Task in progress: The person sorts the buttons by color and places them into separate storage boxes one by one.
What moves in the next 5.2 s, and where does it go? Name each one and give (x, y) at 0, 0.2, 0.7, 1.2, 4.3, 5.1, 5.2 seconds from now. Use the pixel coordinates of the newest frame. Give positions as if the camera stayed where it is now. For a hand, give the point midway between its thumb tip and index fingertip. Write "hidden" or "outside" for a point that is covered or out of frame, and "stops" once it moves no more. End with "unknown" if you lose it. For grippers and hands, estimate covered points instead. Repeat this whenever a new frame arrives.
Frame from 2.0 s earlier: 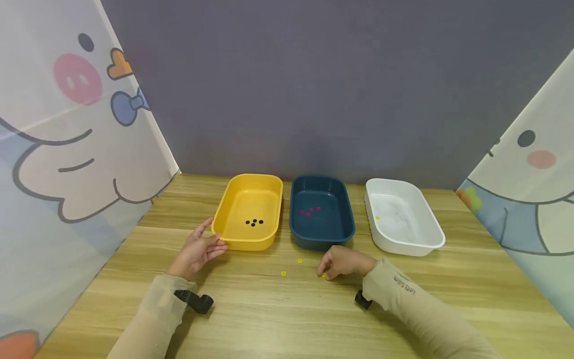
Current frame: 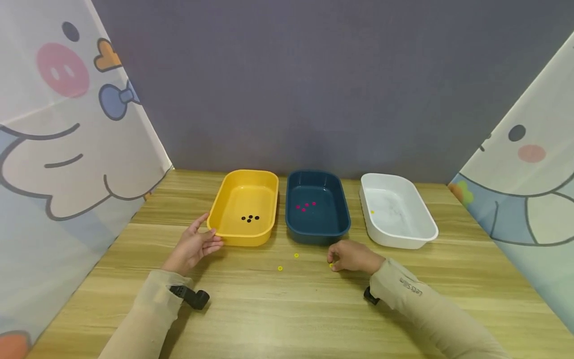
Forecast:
small yellow button: (332, 265) (331, 265) (343, 259) (355, 253) (384, 215) stops
right hand: (333, 273) (333, 273) (341, 273) (361, 256) (395, 217) (361, 206) (354, 218)

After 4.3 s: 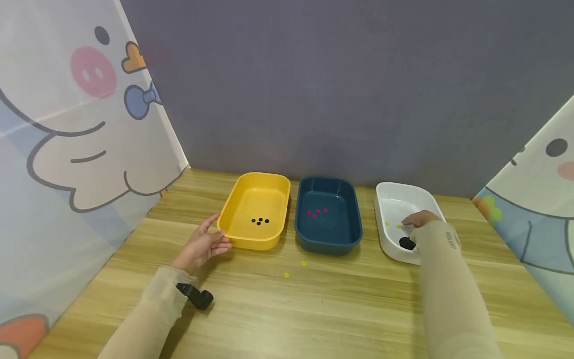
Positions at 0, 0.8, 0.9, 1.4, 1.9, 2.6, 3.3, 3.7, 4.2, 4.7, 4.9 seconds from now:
small yellow button: (304, 263) (304, 263) (304, 263) (304, 263) (304, 263) (304, 266) (304, 272) (304, 272) (303, 274) (302, 279) (296, 273)
right hand: (411, 230) (373, 216) (364, 228) (327, 275) (307, 273) (305, 275) (305, 279) (305, 280) (305, 280) (304, 287) (297, 281)

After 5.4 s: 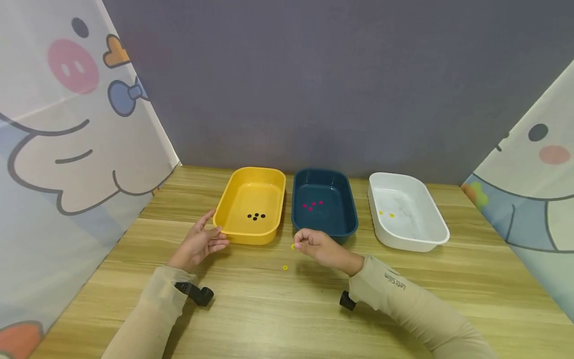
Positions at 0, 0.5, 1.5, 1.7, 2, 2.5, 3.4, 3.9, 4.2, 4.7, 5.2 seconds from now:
small yellow button: (292, 246) (308, 224) (348, 193) (355, 191) (367, 189) (397, 187) (399, 196) (393, 203) (394, 206) (393, 214) (389, 212)
right hand: (295, 252) (311, 227) (350, 194) (358, 192) (372, 190) (402, 189) (401, 199) (396, 207) (405, 208) (406, 215) unknown

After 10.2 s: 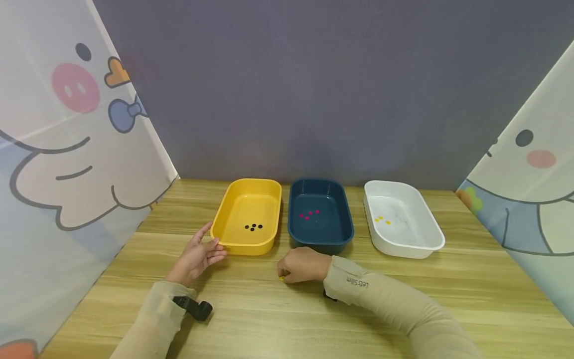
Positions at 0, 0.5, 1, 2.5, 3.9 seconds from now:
small yellow button: (282, 278) hidden hidden (309, 263) (402, 218)
right hand: (282, 286) (282, 285) (282, 285) (312, 267) (410, 223)

